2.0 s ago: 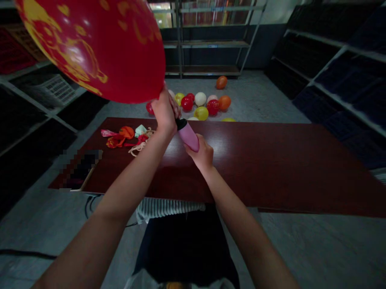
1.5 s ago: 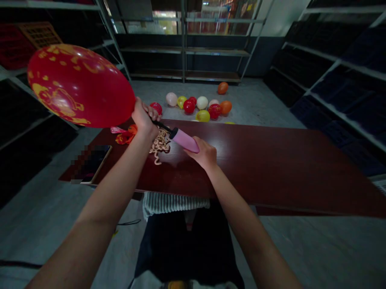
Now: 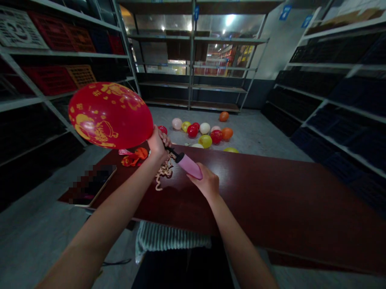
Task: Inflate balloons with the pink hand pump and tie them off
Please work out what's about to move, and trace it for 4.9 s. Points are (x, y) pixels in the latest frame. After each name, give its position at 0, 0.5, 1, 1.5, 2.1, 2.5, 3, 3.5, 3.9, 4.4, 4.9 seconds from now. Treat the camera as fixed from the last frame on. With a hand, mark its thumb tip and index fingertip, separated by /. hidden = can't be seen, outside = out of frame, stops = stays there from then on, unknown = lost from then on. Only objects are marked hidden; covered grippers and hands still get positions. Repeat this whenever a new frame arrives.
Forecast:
red balloon with gold print: (110, 116) (35, 97) (154, 90) (115, 106) (54, 95) (143, 98) (117, 115) (52, 101) (110, 99) (128, 102) (67, 111)
pink hand pump: (188, 165) (180, 167) (198, 160) (187, 163) (184, 165) (194, 161) (187, 162) (180, 166) (190, 163) (191, 161) (182, 168)
left hand: (157, 121)/(160, 137) (116, 112)/(122, 127) (184, 116)/(185, 132) (158, 122)/(162, 135) (116, 111)/(134, 116) (168, 120)/(178, 132) (159, 129)/(164, 139) (119, 113)/(123, 124) (157, 114)/(162, 126) (160, 128)/(173, 135) (131, 124)/(133, 134)
right hand: (189, 174)/(195, 164) (186, 177)/(192, 167) (195, 169)/(202, 162) (188, 173)/(195, 164) (189, 175)/(196, 166) (194, 170)/(201, 163) (189, 173)/(196, 163) (185, 177)/(192, 166) (190, 172)/(198, 164) (190, 171)/(197, 162) (186, 178)/(192, 167)

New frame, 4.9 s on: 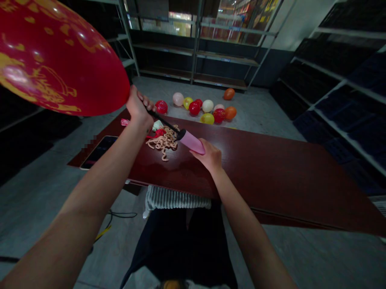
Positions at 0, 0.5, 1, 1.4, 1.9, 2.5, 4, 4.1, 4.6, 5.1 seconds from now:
red balloon with gold print: (57, 58) (92, 44) (135, 57) (95, 65) (55, 35) (155, 53) (127, 39) (140, 49) (107, 44) (17, 41)
pink hand pump: (189, 140) (196, 135) (201, 133) (191, 138) (190, 137) (202, 132) (201, 133) (202, 133) (198, 134) (190, 139)
left hand: (134, 87)/(138, 99) (150, 59)/(157, 78) (179, 90)/(188, 103) (156, 93)/(161, 105) (125, 61)/(132, 79) (190, 91)/(191, 103) (177, 70)/(181, 88) (183, 83)/(187, 98) (164, 79)/(176, 98) (119, 72)/(127, 88)
right hand: (191, 150)/(198, 140) (195, 146)/(203, 138) (198, 143)/(205, 136) (192, 148)/(199, 139) (192, 148)/(199, 139) (198, 141)/(206, 136) (199, 143)/(206, 137) (199, 142)/(206, 137) (196, 145)/(204, 137) (193, 149)/(200, 140)

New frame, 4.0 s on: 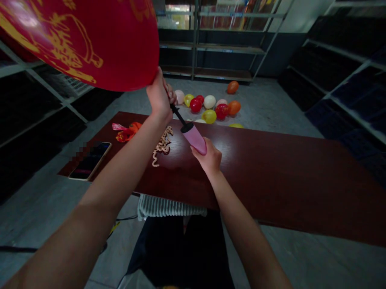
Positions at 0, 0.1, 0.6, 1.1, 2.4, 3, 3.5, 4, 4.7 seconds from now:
red balloon with gold print: (87, 36) (108, 47) (66, 45) outside (5, 30) outside (120, 62) (18, 80) (5, 22)
pink hand pump: (193, 136) (194, 136) (190, 137) (180, 144) (186, 140) (187, 143) (197, 138) (183, 143) (185, 143)
left hand: (158, 68)/(163, 88) (168, 81)/(173, 99) (144, 79)/(160, 100) (92, 75)/(102, 93) (130, 77)/(141, 96) (102, 49)/(118, 85) (178, 92)/(180, 110) (133, 94)/(139, 110) (116, 75)/(126, 92)
right hand: (192, 146)/(200, 139) (192, 146)/(201, 139) (190, 148)/(198, 139) (186, 154)/(193, 143) (188, 151)/(196, 140) (189, 152)/(196, 142) (195, 146)/(202, 139) (186, 153)/(193, 142) (188, 152)/(195, 143)

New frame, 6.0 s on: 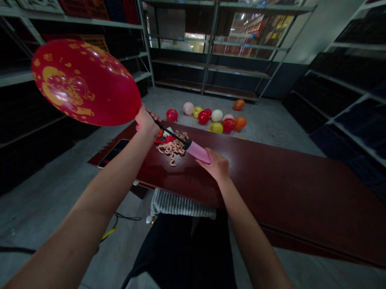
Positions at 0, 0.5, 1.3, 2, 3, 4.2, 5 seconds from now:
red balloon with gold print: (86, 83) (137, 63) (113, 96) (96, 55) (121, 104) (137, 111) (82, 90)
pink hand pump: (195, 149) (206, 144) (196, 149) (203, 146) (197, 150) (202, 148) (195, 150)
left hand: (144, 105)/(147, 113) (183, 97)/(187, 112) (161, 113)/(164, 124) (160, 92)/(163, 102) (167, 115)/(165, 122) (180, 117)/(185, 126) (144, 104)/(144, 113)
right hand: (198, 159)/(204, 149) (205, 153)/(212, 146) (198, 158)/(204, 149) (202, 155)/(209, 147) (199, 158)/(205, 149) (202, 156)/(209, 148) (198, 159)/(203, 149)

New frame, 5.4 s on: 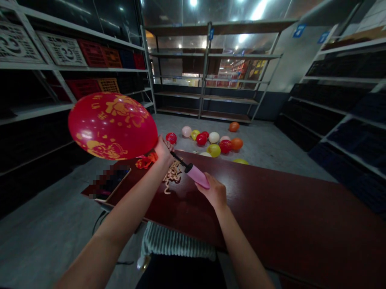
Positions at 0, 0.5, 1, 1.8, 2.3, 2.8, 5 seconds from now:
red balloon with gold print: (113, 126) (131, 137) (115, 135) (154, 121) (126, 132) (96, 123) (137, 117)
left hand: (162, 136)/(164, 144) (174, 142)/(176, 154) (154, 142)/(151, 149) (185, 139)/(184, 150) (167, 144)/(166, 153) (144, 132)/(145, 140) (175, 144)/(177, 151)

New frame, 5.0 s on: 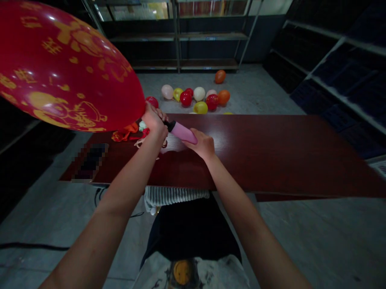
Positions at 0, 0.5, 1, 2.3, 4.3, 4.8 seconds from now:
red balloon with gold print: (66, 66) (29, 98) (28, 57) outside (185, 97) (198, 99)
pink hand pump: (182, 132) (173, 139) (180, 131) (170, 139) (192, 155) (192, 155)
left hand: (147, 104)/(153, 113) (118, 107)/(116, 116) (100, 78)/(110, 91) (100, 100)/(102, 109) (174, 136)/(170, 140) (177, 139)/(177, 142)
right hand: (183, 141)/(189, 130) (180, 147)/(184, 134) (183, 142)/(189, 131) (180, 147)/(185, 135) (183, 150)/(168, 139) (186, 140)/(181, 133)

